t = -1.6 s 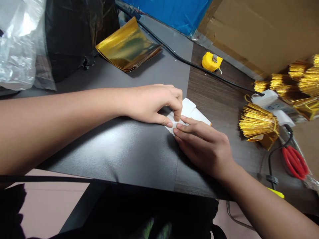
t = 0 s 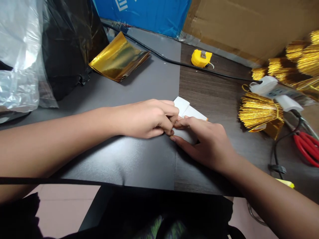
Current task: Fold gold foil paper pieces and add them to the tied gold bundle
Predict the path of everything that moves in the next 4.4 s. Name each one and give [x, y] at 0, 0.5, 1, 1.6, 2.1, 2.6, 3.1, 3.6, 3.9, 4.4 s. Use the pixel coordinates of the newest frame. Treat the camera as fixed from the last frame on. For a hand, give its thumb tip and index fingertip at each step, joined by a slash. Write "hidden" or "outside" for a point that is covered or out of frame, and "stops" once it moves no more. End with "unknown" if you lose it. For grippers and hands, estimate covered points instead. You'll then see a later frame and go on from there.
gold foil sheet with white backing: [185, 121] [182, 122] [177, 121] [176, 124] [181, 129] [180, 139] [187, 167] [189, 152] [189, 148] [182, 145]
left hand: [169, 127]/[169, 141] [171, 131]/[171, 141] [165, 138]/[154, 144] [163, 110]/[174, 117] [169, 136]/[173, 129] [168, 154]/[167, 134] [164, 204]/[165, 178] [177, 169]/[182, 167] [176, 154]/[193, 161] [165, 138]/[172, 139]
right hand: [174, 136]/[175, 129] [170, 139]/[173, 106] [172, 137]/[174, 106] [175, 135]/[172, 106] [180, 123]/[169, 113] [186, 124]/[188, 128] [184, 146]/[190, 145] [187, 141]/[192, 141] [191, 141]/[188, 147] [185, 144]/[182, 140]

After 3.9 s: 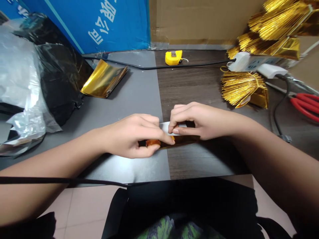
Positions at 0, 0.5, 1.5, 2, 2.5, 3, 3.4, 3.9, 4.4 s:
gold foil sheet with white backing: [171, 137] [168, 137] [162, 133] [162, 108] [153, 114] [158, 119] [157, 126] [159, 130] [159, 131]
left hand: [160, 145]/[175, 147] [151, 134]/[158, 133] [149, 113]/[156, 116] [158, 114]/[153, 111] [155, 107]/[152, 110] [159, 115]/[156, 115] [163, 120]/[158, 122] [161, 118]/[157, 121] [161, 118]/[156, 119]
right hand: [173, 131]/[174, 137] [171, 135]/[169, 132] [171, 133]/[170, 137] [169, 110]/[168, 104] [160, 119]/[160, 113] [157, 116]/[166, 112] [163, 117]/[166, 119] [165, 118]/[166, 121] [164, 118]/[168, 122]

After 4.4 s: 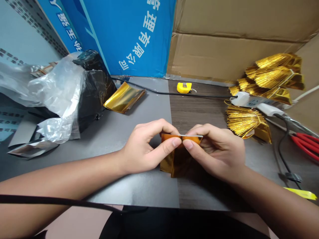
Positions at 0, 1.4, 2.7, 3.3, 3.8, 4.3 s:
gold foil sheet with white backing: [178, 153] [178, 153] [179, 152] [177, 152] [172, 150] [170, 146]
left hand: [182, 141]/[177, 142] [181, 140]/[176, 142] [182, 139]/[175, 142] [181, 138]/[175, 142] [177, 130]/[170, 135] [177, 124]/[167, 129]
right hand: [183, 141]/[187, 145] [183, 141]/[186, 147] [182, 141]/[185, 145] [182, 140]/[185, 144] [180, 130]/[183, 141] [168, 141]/[167, 134]

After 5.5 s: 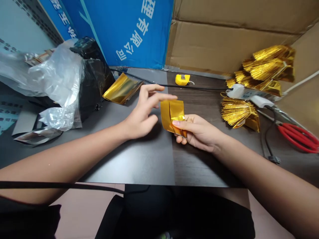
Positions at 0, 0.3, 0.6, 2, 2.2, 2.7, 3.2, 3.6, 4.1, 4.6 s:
gold foil sheet with white backing: [173, 117] [175, 123] [172, 115] [175, 127] [175, 127] [174, 129] [173, 134] [168, 143] [166, 140] [164, 139]
left hand: [162, 115]/[175, 104] [171, 122]/[171, 124] [173, 114]/[169, 116] [178, 127]/[168, 131] [178, 126]/[168, 131] [177, 127]/[165, 133] [179, 129]/[173, 133] [182, 131]/[170, 133] [179, 125]/[169, 128] [181, 122]/[168, 124]
right hand: [171, 124]/[172, 129] [173, 124]/[171, 131] [204, 99]/[186, 117] [179, 118]/[182, 125] [179, 118]/[182, 124] [178, 119]/[181, 127] [180, 118]/[181, 125] [178, 121]/[178, 129] [177, 122]/[178, 130] [174, 125]/[177, 133]

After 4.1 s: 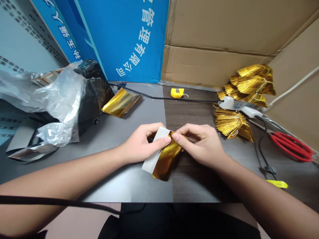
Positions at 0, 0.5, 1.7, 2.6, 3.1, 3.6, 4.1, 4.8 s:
gold foil sheet with white backing: [162, 154] [161, 153] [160, 140] [164, 128] [160, 128] [160, 128] [160, 128] [160, 139]
left hand: [174, 139]/[165, 142] [175, 136]/[164, 137] [165, 120]/[156, 126] [170, 126]/[159, 107] [163, 125]/[163, 122] [162, 124]/[162, 124] [160, 125]/[162, 122] [159, 136]/[168, 127]
right hand: [172, 136]/[174, 143] [169, 139]/[173, 146] [154, 150]/[162, 151] [160, 138]/[163, 140] [159, 138]/[165, 123] [160, 141]/[167, 130] [162, 142]/[162, 141] [168, 139]/[166, 139]

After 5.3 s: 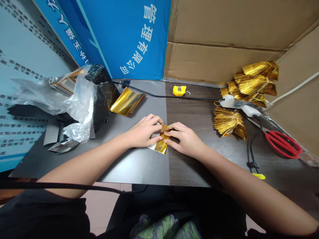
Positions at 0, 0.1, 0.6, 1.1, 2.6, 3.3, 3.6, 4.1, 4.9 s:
gold foil sheet with white backing: [161, 140] [161, 140] [161, 142] [161, 142] [157, 147] stops
left hand: [162, 136]/[161, 134] [163, 135]/[162, 134] [161, 133]/[160, 134] [161, 136]/[166, 132] [156, 134]/[158, 134] [153, 136]/[156, 136] [150, 137]/[156, 138] stops
right hand: [165, 139]/[163, 138] [166, 140]/[161, 139] [166, 145]/[159, 144] [166, 164]/[160, 146] [167, 153]/[157, 145] [168, 152]/[156, 143] stops

